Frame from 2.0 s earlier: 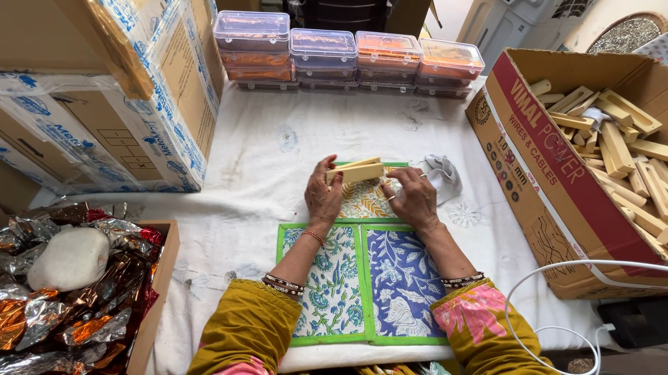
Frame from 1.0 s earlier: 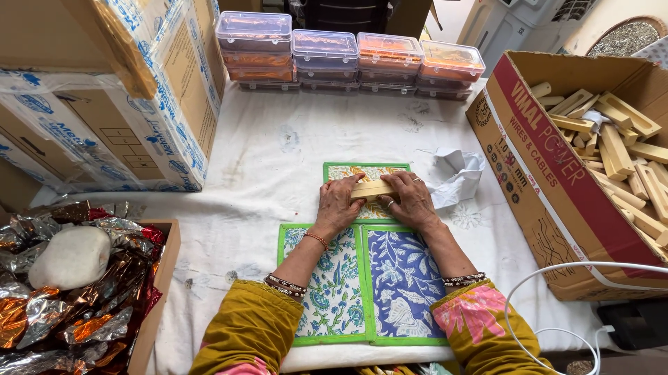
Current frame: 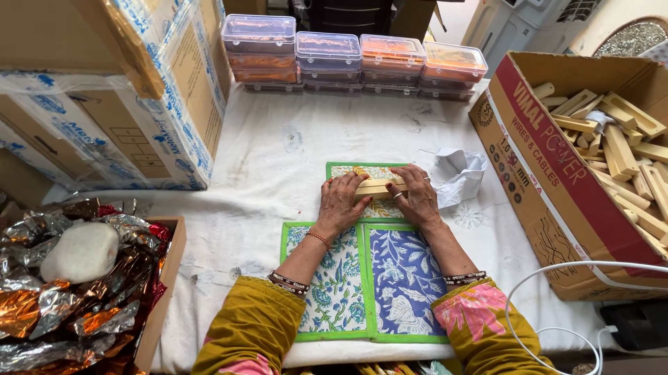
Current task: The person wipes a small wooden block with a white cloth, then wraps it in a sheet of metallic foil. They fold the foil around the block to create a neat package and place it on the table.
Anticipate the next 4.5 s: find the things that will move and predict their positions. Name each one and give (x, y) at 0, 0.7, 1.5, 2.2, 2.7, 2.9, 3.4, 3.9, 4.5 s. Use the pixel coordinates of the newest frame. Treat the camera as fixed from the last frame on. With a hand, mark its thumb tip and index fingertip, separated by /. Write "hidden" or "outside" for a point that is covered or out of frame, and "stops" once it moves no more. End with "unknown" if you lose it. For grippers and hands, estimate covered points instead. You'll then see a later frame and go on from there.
stack of small wooden blocks: (377, 189) (396, 215) (395, 230) (384, 230) stops
orange foil piece: (19, 311) (19, 311) (19, 311) (19, 311) (36, 305) (39, 304) (19, 311) (31, 306) (20, 306)
left hand: (370, 200)/(366, 176) (382, 194)/(382, 183) outside outside (66, 302)/(40, 293) (52, 298)/(41, 298) (10, 290)/(9, 285) (22, 295)/(28, 294) outside/(5, 300)

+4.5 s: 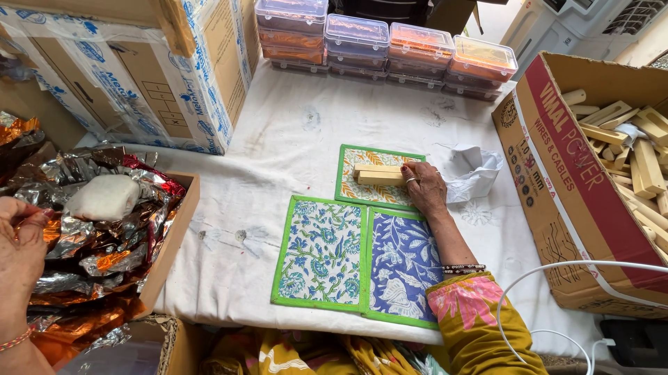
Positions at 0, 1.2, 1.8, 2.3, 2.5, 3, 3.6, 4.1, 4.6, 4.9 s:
stack of small wooden blocks: (380, 175) (382, 175) (383, 177) (418, 185) stops
large copper and silver foil sheet: hidden (91, 241) (104, 132) (270, 158) (315, 160) (339, 182) (343, 178) stops
orange foil piece: (52, 228) (31, 223) (151, 208) (293, 210) (327, 203) (353, 224) (160, 170) (158, 212) (160, 210) (160, 205)
left hand: (34, 220)/(38, 226) (38, 216)/(40, 222) (114, 191)/(96, 201) (267, 190)/(268, 186) (310, 184)/(312, 183) (333, 229)/(333, 215) (158, 187)/(151, 164) (167, 227)/(158, 229) (141, 216)/(141, 206) (137, 223)/(135, 225)
right hand: (403, 168)/(406, 166) (402, 168)/(406, 166) (402, 169)/(406, 167) (402, 167)/(415, 150) (391, 169)/(411, 143) (364, 195)/(363, 185) (376, 184)/(381, 176) stops

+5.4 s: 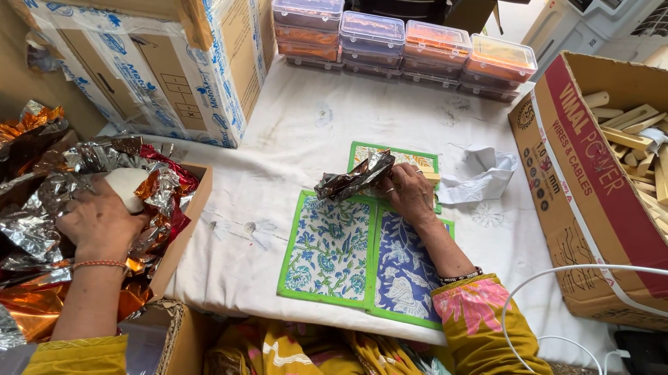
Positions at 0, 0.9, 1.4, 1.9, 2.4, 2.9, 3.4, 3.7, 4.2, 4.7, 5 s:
large copper and silver foil sheet: (355, 176) (357, 177) (355, 175) (356, 176) (361, 173) (399, 139) (432, 131) (436, 134) (394, 148) (452, 132) (420, 148)
small copper and silver foil sheet: hidden hidden hidden hidden hidden hidden (366, 135) (349, 135) (348, 134) (336, 119) (337, 126)
smooth white stone: (125, 187) (145, 199) (139, 196) (131, 191) stops
left hand: (152, 219)/(90, 178) (154, 203)/(132, 206) (159, 211)/(123, 186) (192, 193)/(133, 147) (373, 243)/(387, 242) (370, 153)/(369, 144) (344, 145)/(345, 142) (331, 142)/(330, 138) (368, 173)/(357, 164) (341, 145)/(338, 142) (349, 151)/(347, 138)
right hand: (388, 179)/(391, 174) (387, 179)/(391, 174) (388, 179)/(392, 174) (387, 179)/(391, 174) (389, 180)/(391, 172) (418, 161)/(421, 156) (451, 156)/(449, 153) (454, 159)/(453, 157) (416, 163)/(419, 157) (459, 158)/(462, 153) (429, 164)/(429, 156)

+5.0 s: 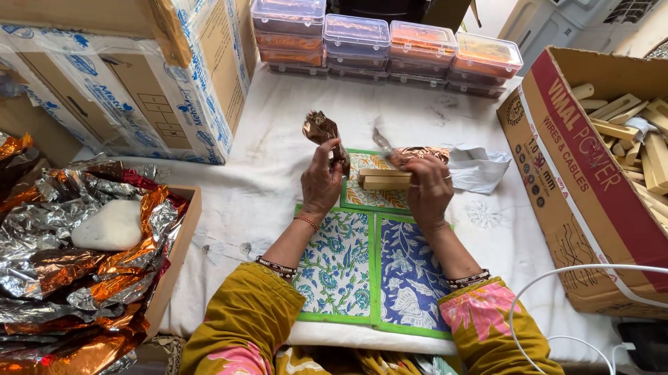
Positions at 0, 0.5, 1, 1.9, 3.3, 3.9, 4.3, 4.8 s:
stack of small wooden blocks: (390, 180) (390, 180) (390, 180) hidden hidden (408, 181) (443, 142) (373, 164)
large copper and silver foil sheet: (411, 154) (374, 181) (371, 160) (381, 179) (380, 167) (374, 175) (377, 170) (365, 188)
small copper and silver foil sheet: (325, 136) (354, 141) (345, 145) (343, 147) (340, 141) (338, 146) (351, 143) hidden
left hand: (338, 161)/(336, 148) (351, 169)/(352, 180) (352, 165)/(350, 167) (359, 170)/(354, 164) (366, 197)/(360, 164) (363, 194)/(355, 166) (359, 195)/(359, 170) (357, 195)/(361, 190)
right hand: (421, 170)/(421, 162) (388, 182)/(394, 178) (371, 194)/(384, 166) (395, 176)/(394, 169) (402, 173)/(409, 172) (407, 192)/(407, 168) (434, 162)/(450, 152) (388, 181)/(392, 165)

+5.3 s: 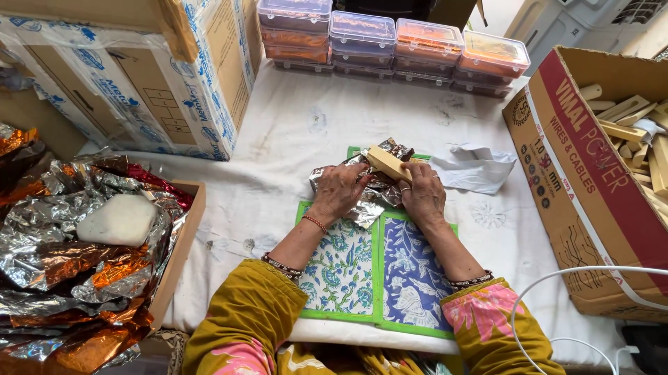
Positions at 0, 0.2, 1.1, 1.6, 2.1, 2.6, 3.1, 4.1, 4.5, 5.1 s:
stack of small wooden blocks: (389, 165) (389, 164) (438, 163) (438, 163) (438, 163) (438, 163) (438, 163) (438, 163) (438, 163) (433, 159)
large copper and silver foil sheet: (373, 187) (372, 188) (371, 178) (369, 172) (378, 180) (382, 178) (378, 175) (367, 172) stops
left hand: (371, 181)/(365, 168) (367, 185)/(363, 171) (351, 158)/(345, 157) (336, 166)/(337, 129) (371, 182)/(359, 185) (375, 200)/(361, 190) (345, 163)/(344, 153) (330, 155)/(328, 144) (364, 179)/(364, 174) (360, 190)/(358, 172)
right hand: (400, 183)/(404, 166) (401, 182)/(404, 166) (402, 171)/(414, 152) (389, 187)/(394, 171) (420, 165)/(418, 162) (422, 165)/(443, 153) (381, 192)/(382, 187) (390, 204)/(378, 190) (385, 200)/(378, 186) (431, 173)/(443, 156)

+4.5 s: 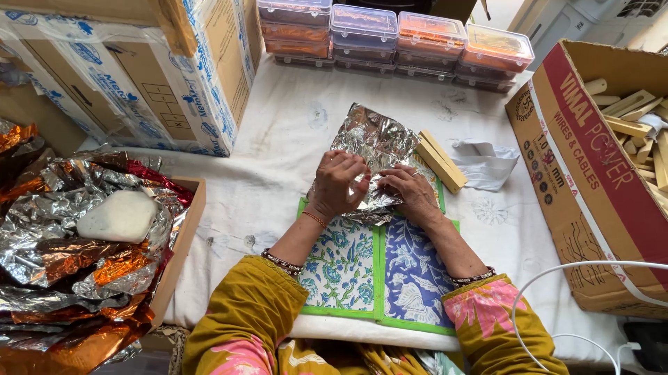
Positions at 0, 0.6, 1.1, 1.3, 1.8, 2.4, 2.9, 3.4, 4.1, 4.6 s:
stack of small wooden blocks: (440, 160) (435, 155) (426, 138) (366, 165) (397, 159) (425, 134) (365, 176) (368, 175) (376, 193) (388, 161)
large copper and silver foil sheet: (373, 161) (372, 165) (373, 168) (372, 155) (364, 159) (380, 166) (382, 166) (382, 164) (385, 182) (388, 170)
left hand: (365, 176)/(365, 171) (361, 186)/(359, 169) (362, 187)/(360, 166) (361, 185)/(356, 167) (347, 178)/(337, 156) (354, 174)/(353, 156) (330, 152)/(330, 143) (351, 168)/(353, 150) (363, 177)/(361, 172) (373, 201)/(370, 195)
right hand: (386, 197)/(379, 183) (433, 169)/(444, 152) (428, 158)/(444, 147) (390, 178)/(394, 164) (405, 177)/(411, 159) (425, 156)/(436, 145) (382, 190)/(381, 171) (395, 192)/(382, 172) (397, 196)/(389, 184) (411, 185)/(402, 160)

